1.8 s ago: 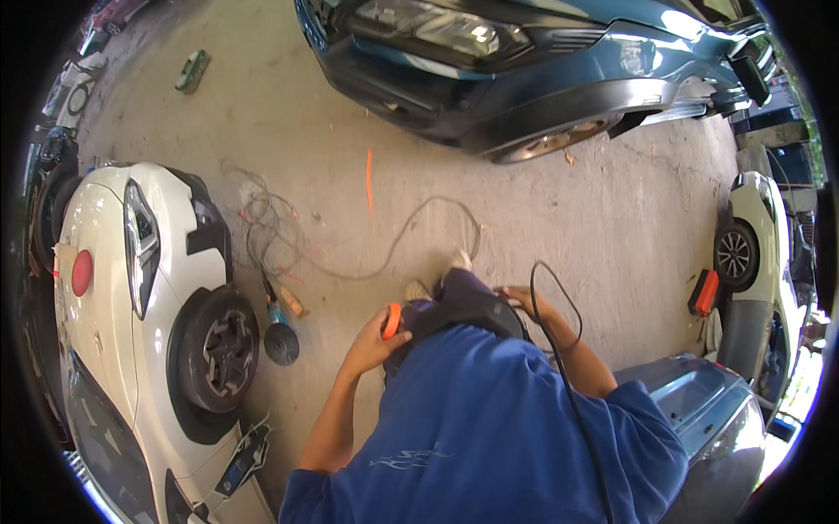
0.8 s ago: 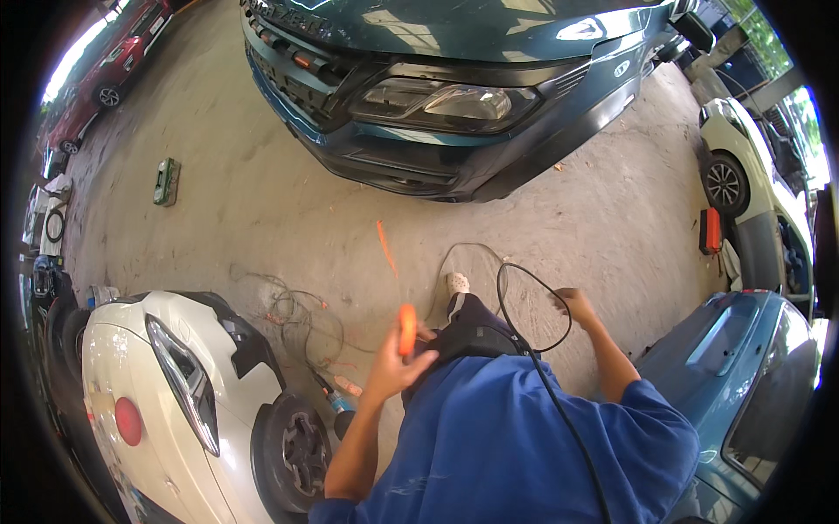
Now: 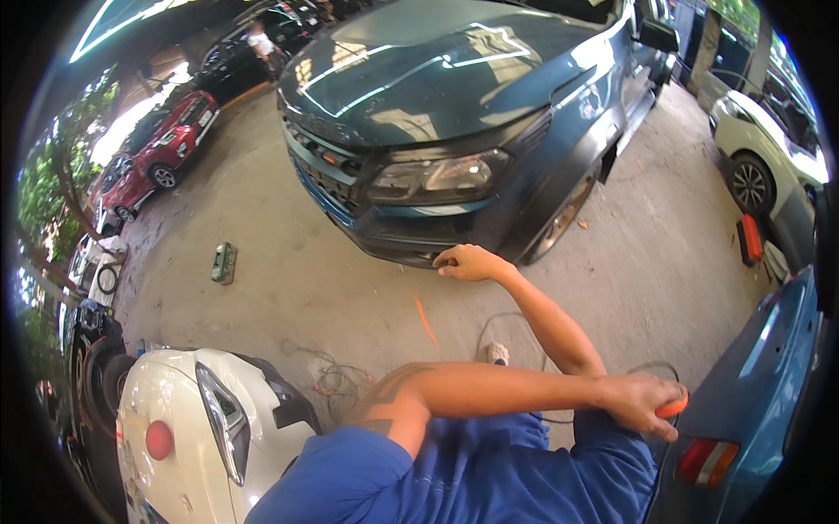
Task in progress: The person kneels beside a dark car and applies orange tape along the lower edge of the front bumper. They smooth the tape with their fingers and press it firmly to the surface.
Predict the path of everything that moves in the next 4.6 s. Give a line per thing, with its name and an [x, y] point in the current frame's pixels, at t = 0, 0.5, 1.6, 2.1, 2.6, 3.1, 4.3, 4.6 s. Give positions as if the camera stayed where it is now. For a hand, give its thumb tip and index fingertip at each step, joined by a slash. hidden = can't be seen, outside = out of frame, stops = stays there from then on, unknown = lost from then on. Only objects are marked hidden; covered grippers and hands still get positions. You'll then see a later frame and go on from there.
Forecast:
roll of orange tape: [673, 403] [648, 324] [511, 281] [543, 258] [511, 251] [494, 285] stops
left hand: [668, 438]/[664, 408] [651, 369]/[651, 332] [491, 284]/[505, 270] [536, 257]/[531, 265] [482, 242]/[497, 250] [491, 282]/[491, 282] [491, 305]/[490, 293] [494, 301]/[488, 293]
right hand: [440, 274]/[435, 265] [487, 333]/[473, 325] [530, 293]/[517, 288] [547, 266]/[543, 270] [530, 247]/[520, 259] [502, 291]/[497, 293] [503, 302]/[497, 299] [500, 305]/[498, 299]

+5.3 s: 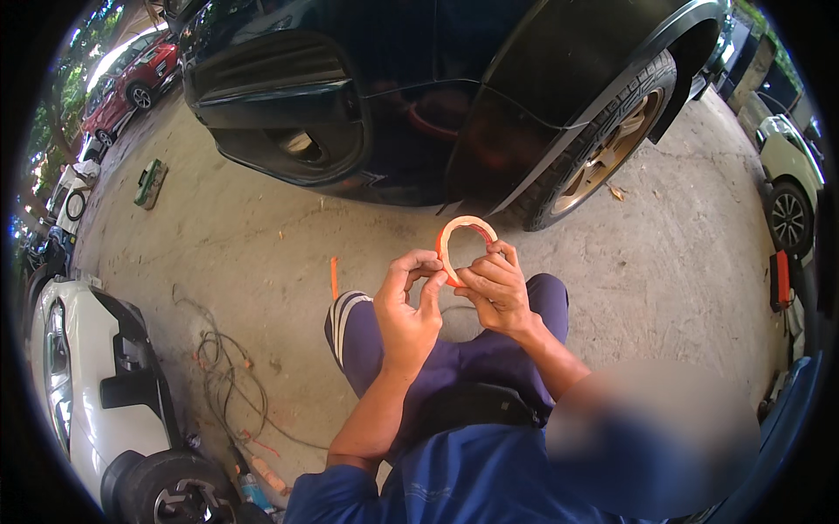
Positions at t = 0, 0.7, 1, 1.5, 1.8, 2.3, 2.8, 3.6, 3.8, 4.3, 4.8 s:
roll of orange tape: [468, 252] [471, 247] [478, 249] [483, 252] [476, 256] [462, 265] [467, 259] [454, 266] [453, 268] [449, 271] [446, 263]
left hand: [439, 275]/[431, 258] [440, 263]/[436, 232] [445, 263]/[451, 234] [456, 262]/[448, 220] [449, 268]/[447, 233] [437, 272]/[429, 234] [441, 270]/[438, 228] [430, 272]/[432, 263] [428, 271]/[429, 265] [433, 279]/[425, 269] [435, 281]/[433, 274]
right hand: [452, 294]/[455, 277] [453, 285]/[455, 268] [456, 285]/[460, 269] [463, 285]/[468, 270] [460, 289]/[465, 275] [450, 295]/[451, 281] [454, 289]/[455, 275] [448, 293]/[447, 280] [444, 291]/[443, 277] [450, 291]/[447, 276] [443, 279]/[438, 259]

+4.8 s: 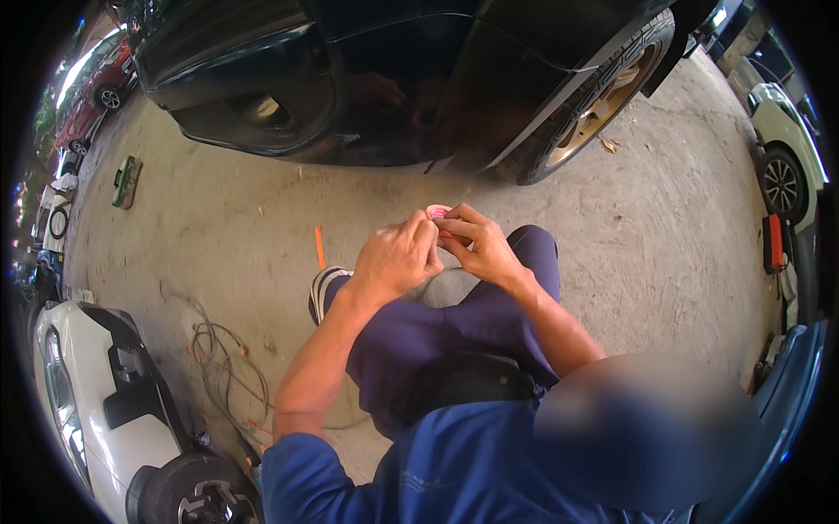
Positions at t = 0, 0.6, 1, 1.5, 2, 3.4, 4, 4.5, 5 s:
roll of orange tape: [439, 224] [429, 184] [455, 135] [443, 126] [437, 124] [436, 119] [445, 107] stops
left hand: [428, 245]/[426, 238] [440, 219]/[426, 195] [453, 172]/[437, 127] [443, 122]/[441, 89] [433, 118]/[434, 87] [448, 109]/[445, 83] [459, 112]/[469, 70] [458, 110]/[468, 68] [462, 118]/[471, 67]
right hand: [437, 242]/[430, 221] [451, 138]/[452, 131] [504, 61]/[503, 48] [502, 30]/[503, 14] [503, 29]/[506, 13] [508, 24]/[515, 16] [506, 23]/[515, 16] [514, 16]/[531, 11] [517, 9]/[536, 4]

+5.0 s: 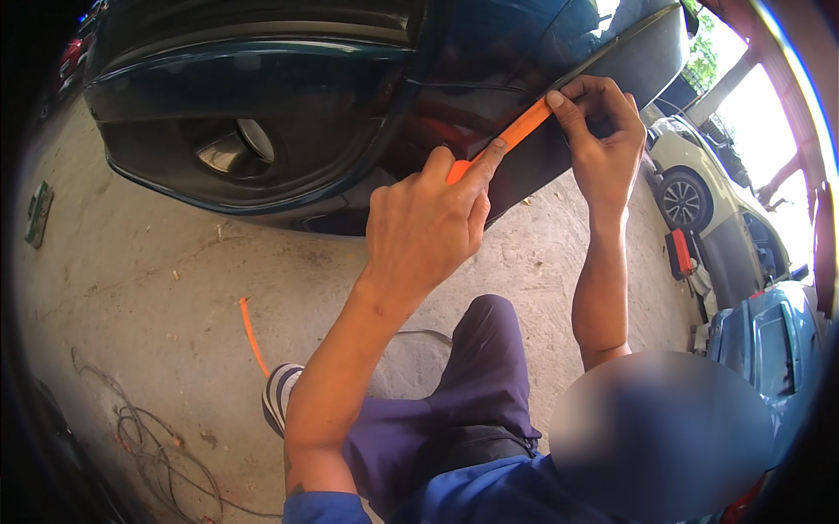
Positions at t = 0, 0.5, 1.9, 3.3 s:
roll of orange tape: [463, 187] [461, 186] [461, 195] [458, 213]
left hand: [476, 193]/[496, 144] [473, 192]/[496, 143] [471, 209]/[493, 153] [475, 211]/[486, 164]
right hand: [550, 96]/[564, 94] [559, 132]/[544, 101] [535, 113]/[552, 89] [494, 145]/[546, 91]

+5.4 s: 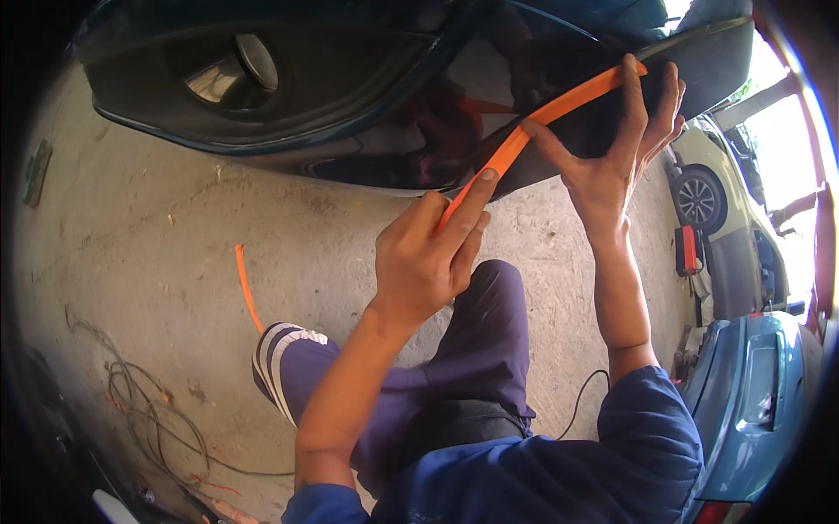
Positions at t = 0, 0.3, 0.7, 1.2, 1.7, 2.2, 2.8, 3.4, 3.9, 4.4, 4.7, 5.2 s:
roll of orange tape: [458, 223] [444, 193] [448, 187] [451, 185] [451, 188] [439, 213] [440, 205] [445, 202] [439, 202] [430, 214] stops
left hand: [477, 211]/[496, 171] [456, 188]/[472, 152] [463, 183]/[476, 147] [466, 180]/[476, 147] [463, 183]/[475, 150] [455, 202]/[462, 170] [450, 188]/[455, 162] [453, 188]/[456, 162] [445, 202]/[456, 171] [431, 205]/[442, 176] [429, 206]/[440, 181] [444, 209]/[454, 180]

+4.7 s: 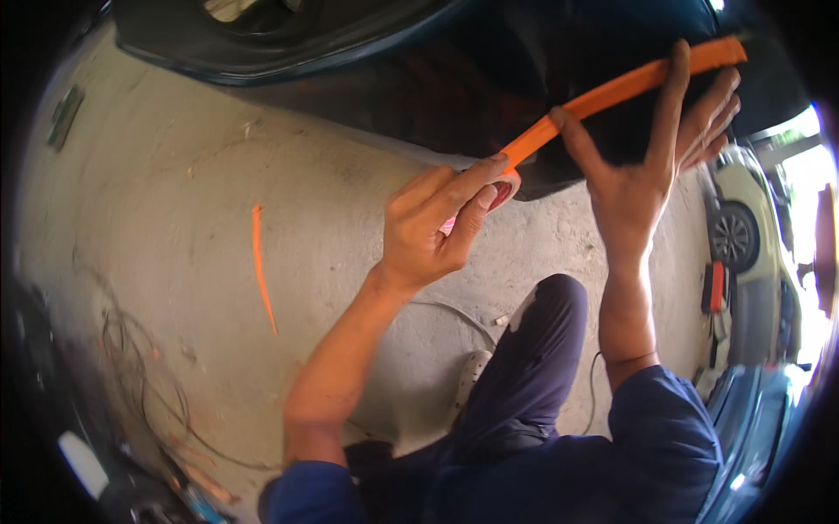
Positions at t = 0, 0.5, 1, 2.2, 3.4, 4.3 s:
roll of orange tape: [481, 200] [476, 196] [479, 209] [491, 212] [493, 219] [501, 210]
left hand: [477, 191]/[497, 161] [495, 198]/[513, 163] [490, 198]/[510, 160] [496, 207]/[514, 159] [494, 208]/[515, 166] [497, 197]/[518, 156]
right hand: [549, 118]/[672, 43] [574, 112]/[697, 42] [579, 117]/[679, 49] [571, 122]/[666, 61] [554, 107]/[641, 55] [571, 146]/[569, 109]

